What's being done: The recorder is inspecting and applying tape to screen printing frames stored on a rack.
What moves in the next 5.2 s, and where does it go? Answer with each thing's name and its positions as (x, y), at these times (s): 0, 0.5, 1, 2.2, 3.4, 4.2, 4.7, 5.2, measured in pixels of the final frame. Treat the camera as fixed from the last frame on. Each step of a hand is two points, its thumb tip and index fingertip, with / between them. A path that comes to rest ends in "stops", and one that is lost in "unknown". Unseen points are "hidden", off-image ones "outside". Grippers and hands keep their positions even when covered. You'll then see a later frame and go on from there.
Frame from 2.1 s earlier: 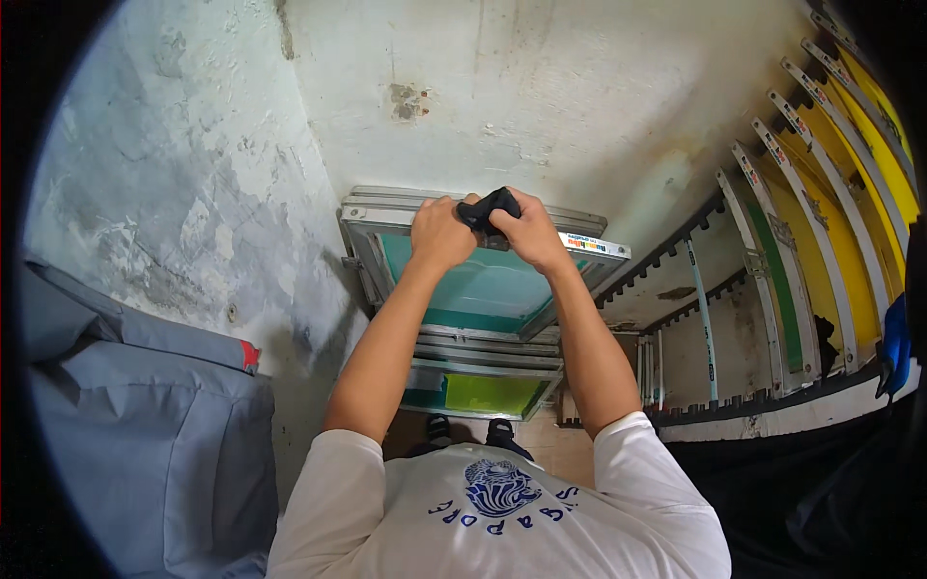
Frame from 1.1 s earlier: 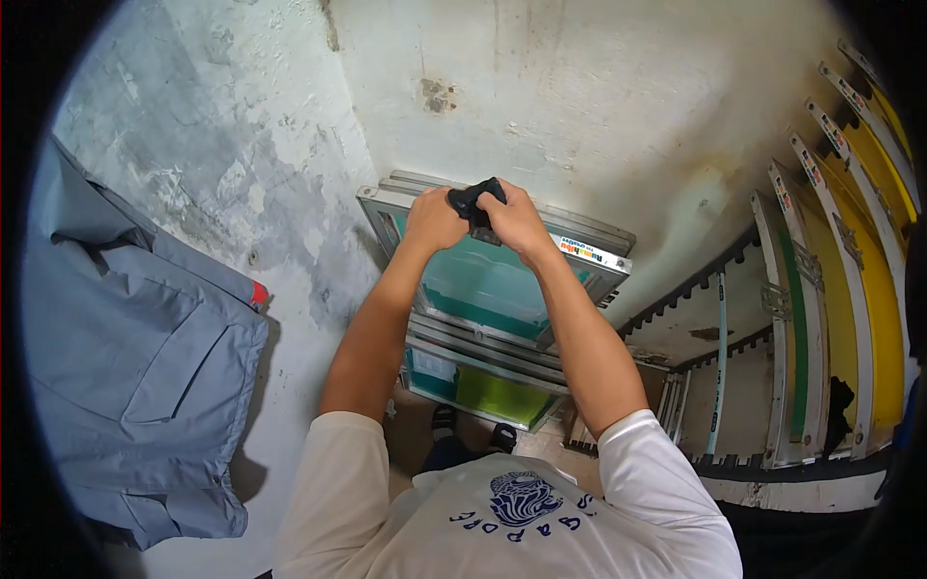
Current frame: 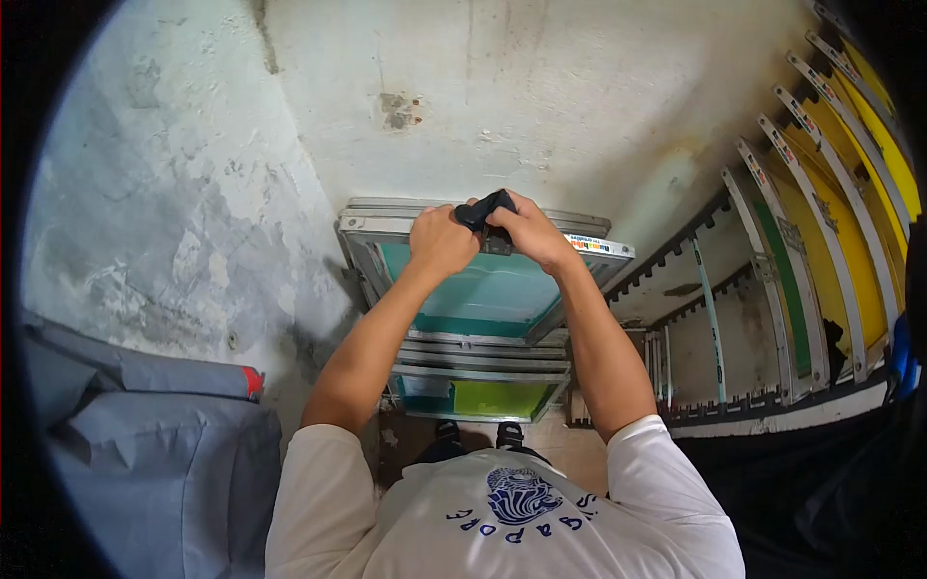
black cloth: (484, 210) (491, 212) (488, 213) (503, 198) (481, 214) (511, 210) stops
right hand: (489, 215)/(477, 210) (499, 211)/(484, 212) (488, 216)/(474, 215) (508, 196)/(499, 193) (477, 220)/(477, 224) (498, 216)/(506, 219) stops

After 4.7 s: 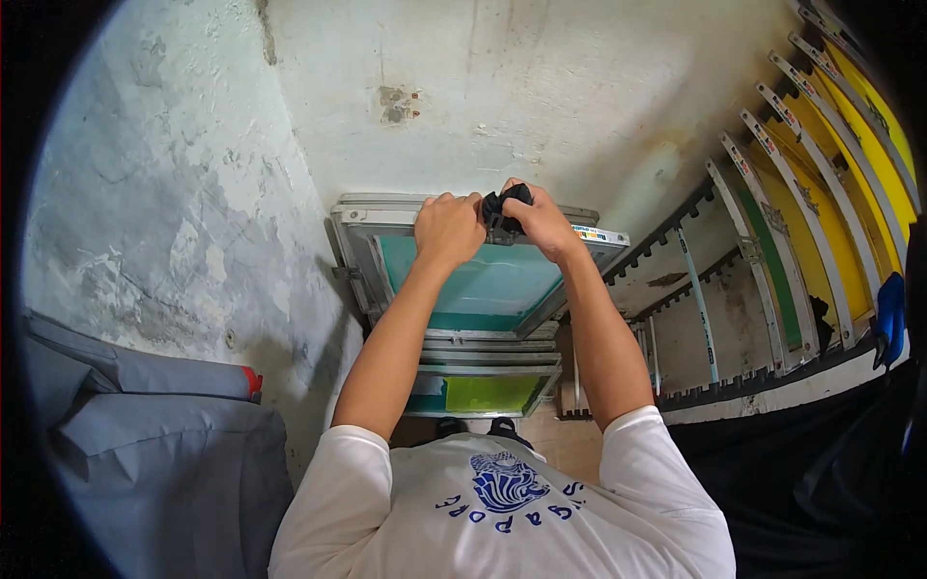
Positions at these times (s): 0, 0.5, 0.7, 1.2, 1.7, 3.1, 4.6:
black cloth: (507, 203) (510, 200) (536, 187) (550, 214) (549, 222) (565, 228) (404, 205)
left hand: (475, 218)/(473, 211) (477, 213)/(472, 213) (480, 206)/(469, 212) (479, 202)/(466, 212) (480, 204)/(465, 214) (473, 209)/(468, 208) (372, 213)/(392, 201)
right hand: (502, 208)/(506, 211) (502, 205)/(506, 208) (532, 185)/(535, 189) (542, 251)/(543, 218) (536, 256)/(537, 217) (548, 243)/(549, 216) (536, 204)/(545, 213)

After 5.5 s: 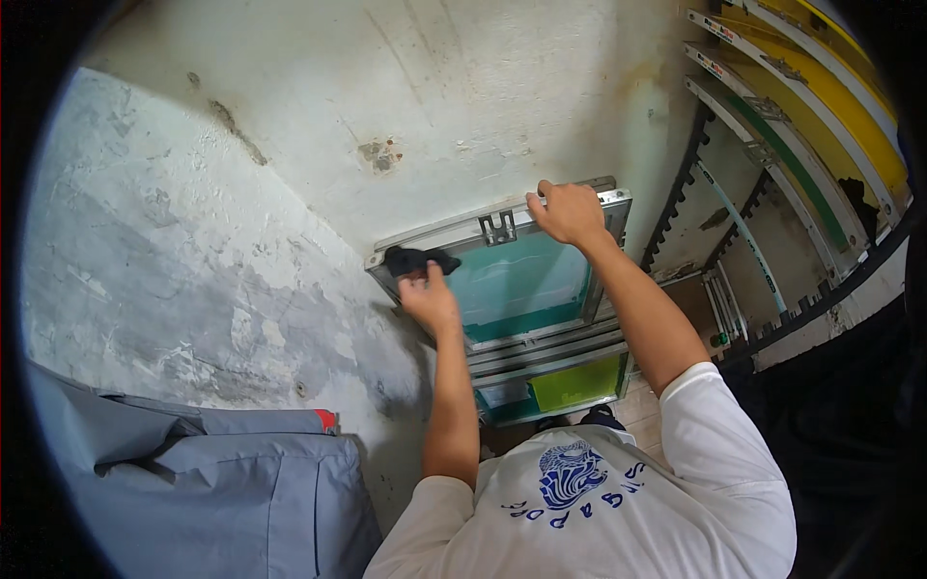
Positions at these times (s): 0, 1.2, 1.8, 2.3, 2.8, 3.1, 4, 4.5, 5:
black cloth: (419, 262) (469, 221) (463, 228) (604, 184) (503, 207) (593, 188) (532, 246) (652, 179) (519, 224)
left hand: (431, 262)/(414, 257) (459, 223)/(463, 219) (470, 229)/(452, 199) (477, 227)/(481, 215) (479, 221)/(480, 216) (479, 225)/(476, 226) (478, 226)/(475, 227) (479, 225)/(477, 228) (469, 226)/(481, 211)
right hand: (531, 198)/(548, 201) (522, 208)/(532, 207) (482, 216)/(463, 215) (628, 187)/(620, 182) (536, 215)/(523, 205) (620, 198)/(609, 183) (526, 249)/(531, 237) (633, 198)/(633, 184) (540, 229)/(521, 217)

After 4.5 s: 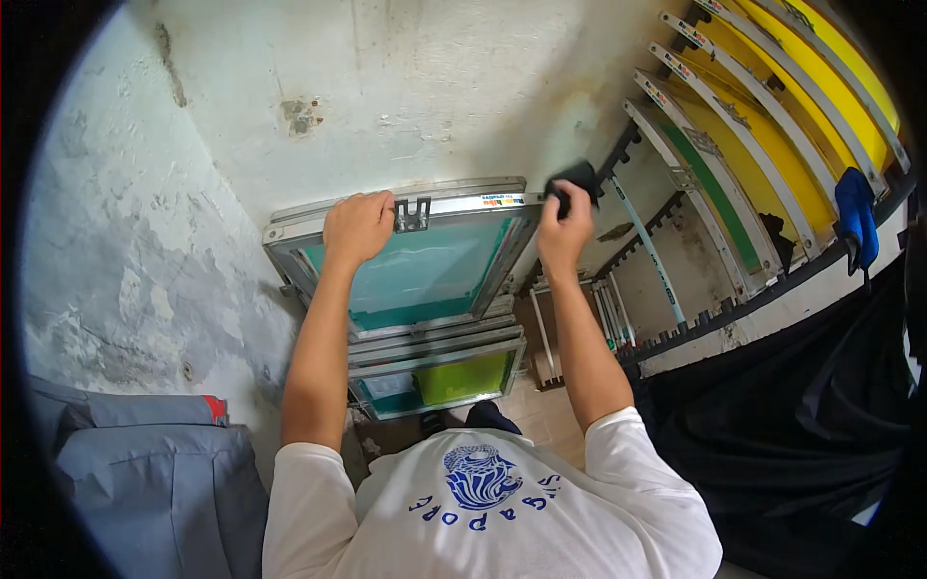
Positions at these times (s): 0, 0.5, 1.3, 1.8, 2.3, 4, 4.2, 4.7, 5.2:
black cloth: (574, 184) (430, 208) (427, 204) (408, 209) (364, 213) (319, 232) (371, 227) (377, 243) (412, 219)
aluminium screen printing frame with teal mesh: (408, 269) (417, 271) (424, 273) (417, 274) (407, 277) (414, 278) (420, 279) (431, 280) (428, 280)
left hand: (389, 203)/(385, 207) (379, 204)/(393, 189) (380, 186)/(376, 172) (387, 216)/(393, 205) (330, 233)/(340, 221) (313, 244)/(311, 228) (373, 245)/(375, 219) (376, 258)/(359, 242) (410, 246)/(407, 227)
right hand: (551, 199)/(554, 185) (451, 216)/(433, 202) (441, 207)/(421, 201) (433, 189)/(422, 193) (450, 156)/(436, 157) (433, 175)/(421, 174) (429, 179)/(418, 179) (420, 191)/(412, 196) (428, 175)/(414, 186)

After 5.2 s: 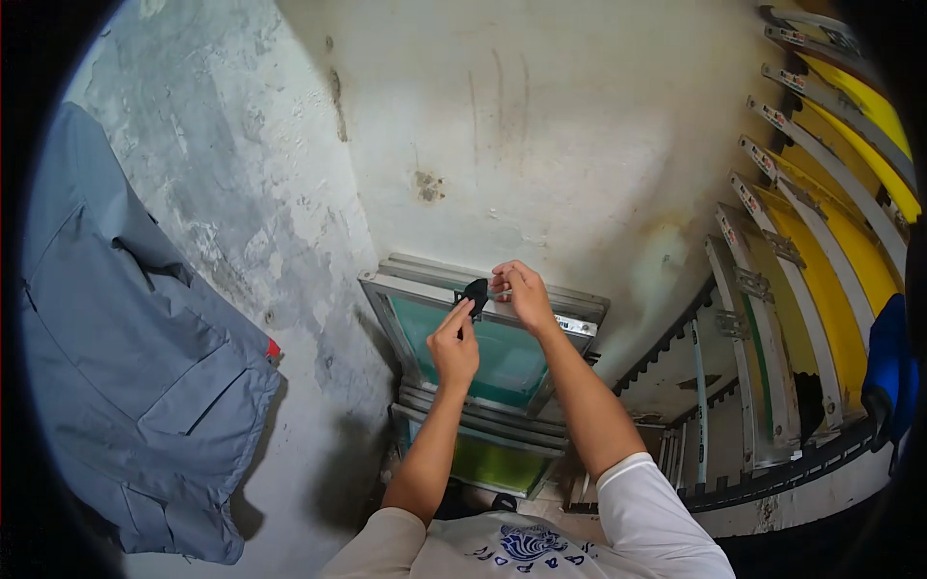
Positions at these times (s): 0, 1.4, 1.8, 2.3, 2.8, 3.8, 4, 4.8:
black cloth: (475, 297) (482, 282) (514, 289) (552, 303) (548, 304) (556, 301) (542, 301) (520, 288)
left hand: (466, 316)/(469, 301) (480, 283)/(481, 260) (478, 288)/(483, 279) (482, 280)/(479, 275) (479, 277)/(469, 276) (478, 280)/(473, 274) (474, 285)/(477, 284) (476, 284)/(479, 285)
right hand: (506, 268)/(493, 273) (490, 286)/(485, 282) (535, 300)/(530, 286) (569, 314)/(558, 300) (562, 318)/(569, 303) (568, 312)/(573, 311) (558, 306)/(561, 307) (533, 296)/(536, 293)

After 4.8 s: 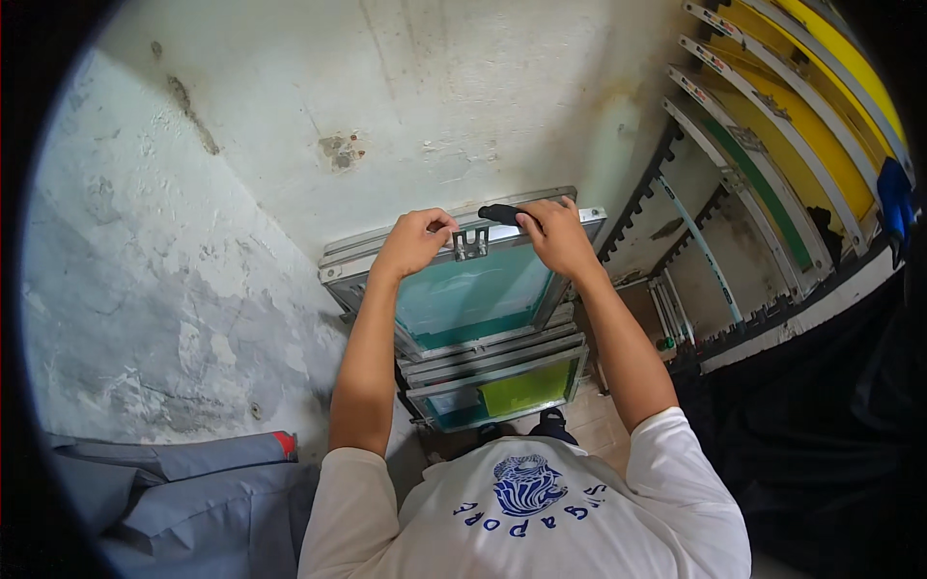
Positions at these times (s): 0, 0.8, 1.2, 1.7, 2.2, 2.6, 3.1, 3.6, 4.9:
black cloth: (503, 214) (542, 208) (540, 217) (534, 217) (538, 218) (536, 214) (557, 200) (553, 199) (578, 243)
aluminium screen printing frame with teal mesh: (468, 294) (475, 289) (478, 292) (486, 289) (485, 289) (482, 287) (480, 286) (478, 287) (486, 290)
left hand: (450, 232)/(452, 231) (442, 231)/(442, 224) (429, 232)/(426, 230) (432, 222)/(421, 225) (436, 220)/(424, 227) (444, 222)/(433, 231) (447, 218)/(437, 228) (448, 217)/(440, 226) (432, 218)/(420, 227)
right hand: (523, 217)/(520, 212) (564, 213)/(560, 204) (552, 228)/(552, 205) (543, 241)/(550, 209) (550, 243)/(556, 212) (528, 245)/(550, 213) (561, 225)/(562, 207) (552, 230)/(556, 211) (571, 247)/(576, 240)

